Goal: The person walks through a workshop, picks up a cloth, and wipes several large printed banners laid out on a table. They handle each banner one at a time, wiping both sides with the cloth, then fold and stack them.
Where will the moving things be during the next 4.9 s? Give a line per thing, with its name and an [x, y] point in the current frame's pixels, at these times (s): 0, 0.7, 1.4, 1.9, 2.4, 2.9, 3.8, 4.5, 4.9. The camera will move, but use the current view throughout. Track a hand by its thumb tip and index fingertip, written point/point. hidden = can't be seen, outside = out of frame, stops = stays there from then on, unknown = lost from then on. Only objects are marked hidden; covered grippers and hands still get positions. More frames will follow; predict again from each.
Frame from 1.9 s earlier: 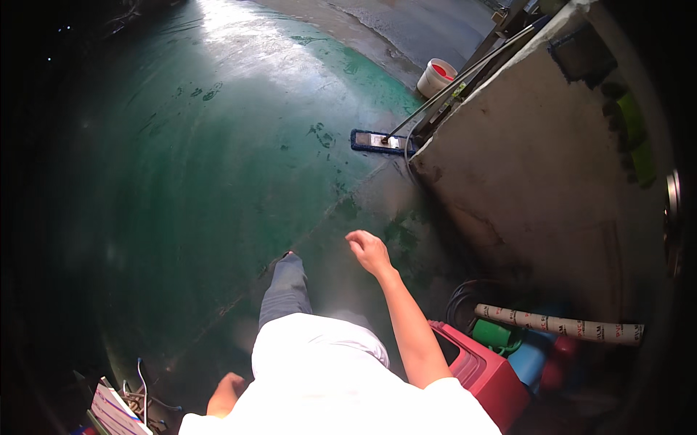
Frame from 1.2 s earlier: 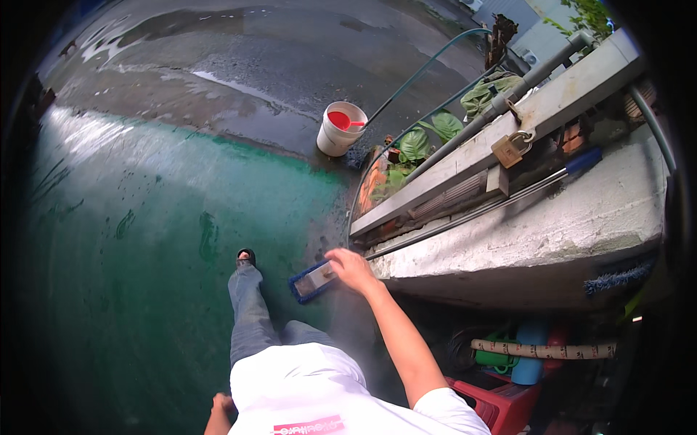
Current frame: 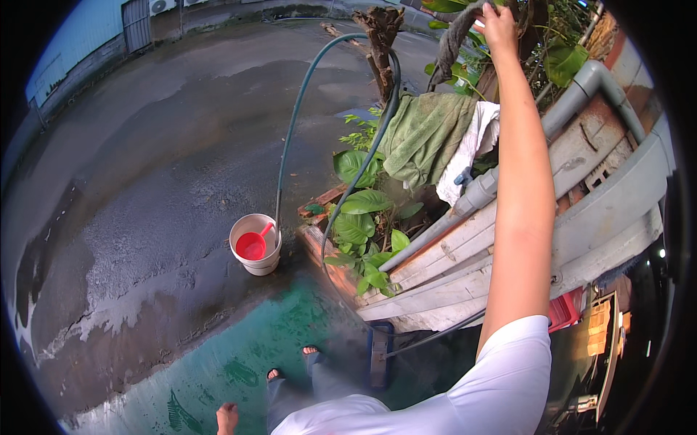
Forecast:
grey cleaning cloth: [452, 41] outside [530, 433] [561, 408] [602, 336] [609, 283] [608, 238] [605, 219] [602, 204]
left hand: [235, 407]/[234, 405] outside/[417, 433] [543, 420]/[535, 420] [554, 381]/[552, 380] [612, 322]/[611, 323] [608, 273]/[609, 273] [608, 230]/[608, 230] [607, 212]/[608, 212] [601, 201]/[601, 201]
right hand: [480, 3]/[480, 4] [501, 429]/[497, 428] outside [566, 405]/[564, 405] [604, 336]/[602, 337] [610, 284]/[608, 284] [606, 233]/[605, 234] [604, 215]/[603, 216] [603, 205]/[602, 206]

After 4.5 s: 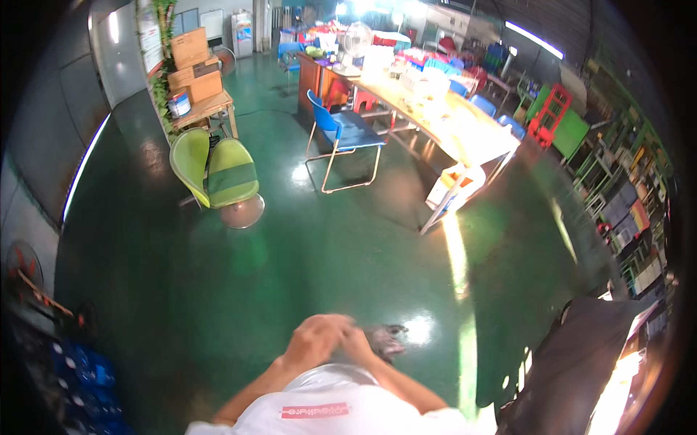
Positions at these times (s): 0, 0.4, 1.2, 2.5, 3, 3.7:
grey cleaning cloth: [384, 340] [260, 150] [271, 70] [262, 49] [273, 47] [275, 38]
left hand: [331, 346]/[342, 337] [231, 157]/[235, 153] [250, 61]/[251, 60] [247, 43]/[248, 44] [244, 54]/[243, 56] [261, 34]/[261, 35]
right hand: [331, 325]/[333, 332] [268, 140]/[271, 149] [278, 66]/[275, 69] [264, 47]/[264, 49] [276, 46]/[277, 48] [277, 37]/[278, 38]

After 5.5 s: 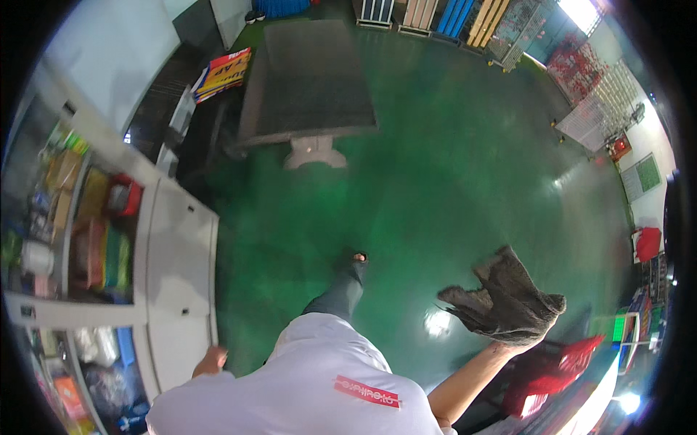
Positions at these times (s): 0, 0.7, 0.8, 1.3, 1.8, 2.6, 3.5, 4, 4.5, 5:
grey cleaning cloth: [505, 300] [492, 72] [461, 40] outside outside [297, 14] [292, 11] [323, 10] [340, 43] [351, 46]
red, blue and yellow printed banner: [223, 74] [223, 74] [223, 74] [223, 74] [223, 74] [227, 74] [221, 71] [273, 26] [314, 48] [305, 41]
left hand: [232, 335]/[233, 338] [415, 52]/[417, 63] [404, 70]/[399, 69] outside outside [296, 14]/[296, 18] [291, 10]/[292, 15] [324, 9]/[325, 13] [347, 46]/[343, 49] [347, 48]/[353, 54]
right hand: [525, 298]/[540, 294] [501, 62]/[495, 65] [475, 32]/[465, 31] outside outside [243, 62]/[243, 64] [219, 58]/[220, 61] [279, 20]/[280, 18] [309, 38]/[308, 40] [285, 30]/[287, 33]

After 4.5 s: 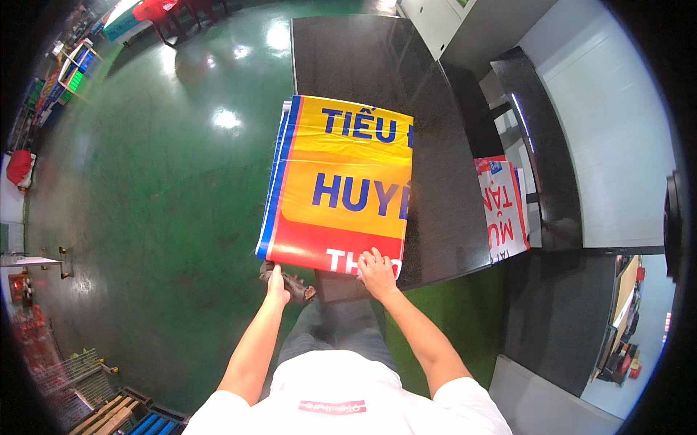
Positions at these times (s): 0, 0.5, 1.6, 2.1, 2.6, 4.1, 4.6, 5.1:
grey cleaning cloth: [292, 286] [263, 239] [273, 182] [272, 199] [273, 202] [273, 142] [371, 167] [404, 136]
red, blue and yellow printed banner: [340, 185] [361, 190] [387, 219] [378, 237] [382, 238] [390, 183] stops
left hand: [276, 263]/[285, 266] [272, 221]/[262, 214] [282, 175]/[281, 163] [281, 190]/[283, 189] [283, 193]/[284, 194] [291, 135]/[292, 131] [371, 145]/[371, 154] [412, 108]/[411, 122]
right hand: [361, 276]/[361, 259] [424, 251]/[416, 248] [432, 193]/[441, 189] [411, 206]/[412, 202] [419, 192]/[435, 179] [401, 339]/[399, 327] [375, 185]/[383, 177] [415, 172]/[426, 170]

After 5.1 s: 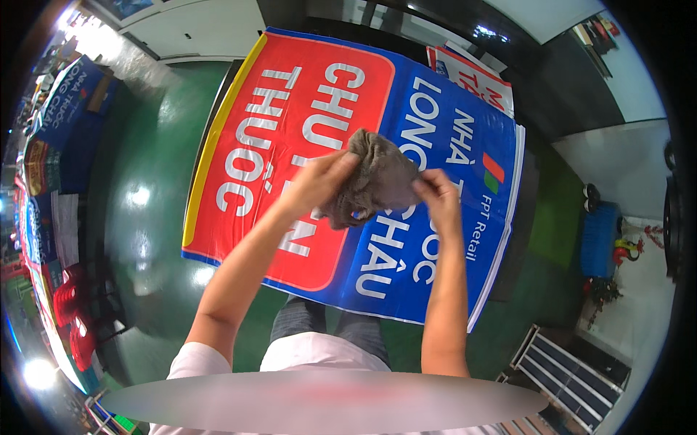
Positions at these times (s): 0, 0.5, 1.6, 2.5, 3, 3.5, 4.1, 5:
grey cleaning cloth: [370, 179] [290, 166] [237, 141] [455, 143] [426, 139] [492, 155] [368, 109] [383, 89]
red, blue and yellow printed banner: [359, 174] [359, 174] [359, 174] [359, 174] [359, 174] [359, 174] [344, 165] [355, 171]
left hand: [353, 158]/[359, 160] [259, 183]/[252, 163] [242, 218]/[225, 198] [238, 214]/[222, 194] [229, 210]/[215, 192] [299, 177]/[298, 150] [366, 199]/[372, 180] [360, 219]/[374, 205]
right hand: [413, 188]/[416, 172] [277, 171]/[268, 153] [246, 154]/[227, 149] [443, 139]/[450, 132] [419, 148]/[423, 138] [523, 141]/[512, 135] [355, 127]/[357, 112] [377, 99]/[378, 88]

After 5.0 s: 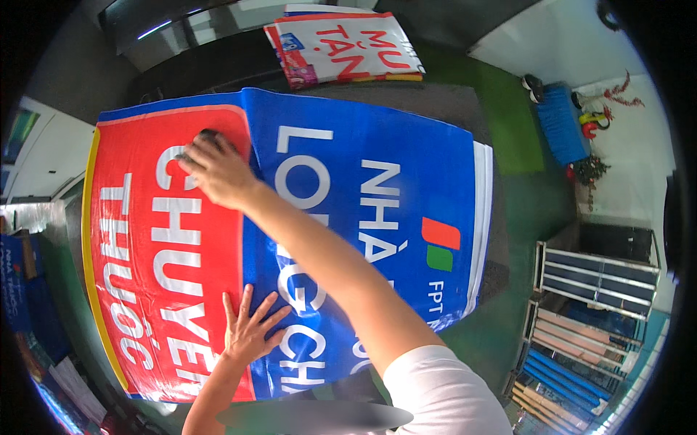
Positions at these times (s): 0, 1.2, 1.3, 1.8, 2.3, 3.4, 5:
grey cleaning cloth: [204, 147] [312, 354] [342, 346] [437, 319] [397, 236] [129, 351] [403, 236]
red, blue and yellow printed banner: [256, 245] [268, 266] [269, 265] [276, 269] [271, 240] [182, 247] [283, 259]
left hand: [284, 333]/[288, 309] [265, 307]/[260, 282] [262, 307]/[258, 282] [260, 306]/[254, 281] [298, 229]/[279, 202] [173, 369]/[151, 356] [152, 345]/[132, 331]
right hand: [205, 166]/[196, 151] [318, 378]/[300, 366] [350, 369]/[338, 355] [420, 335]/[427, 318] [383, 259]/[382, 236] [143, 356]/[127, 360] [394, 257]/[393, 237]

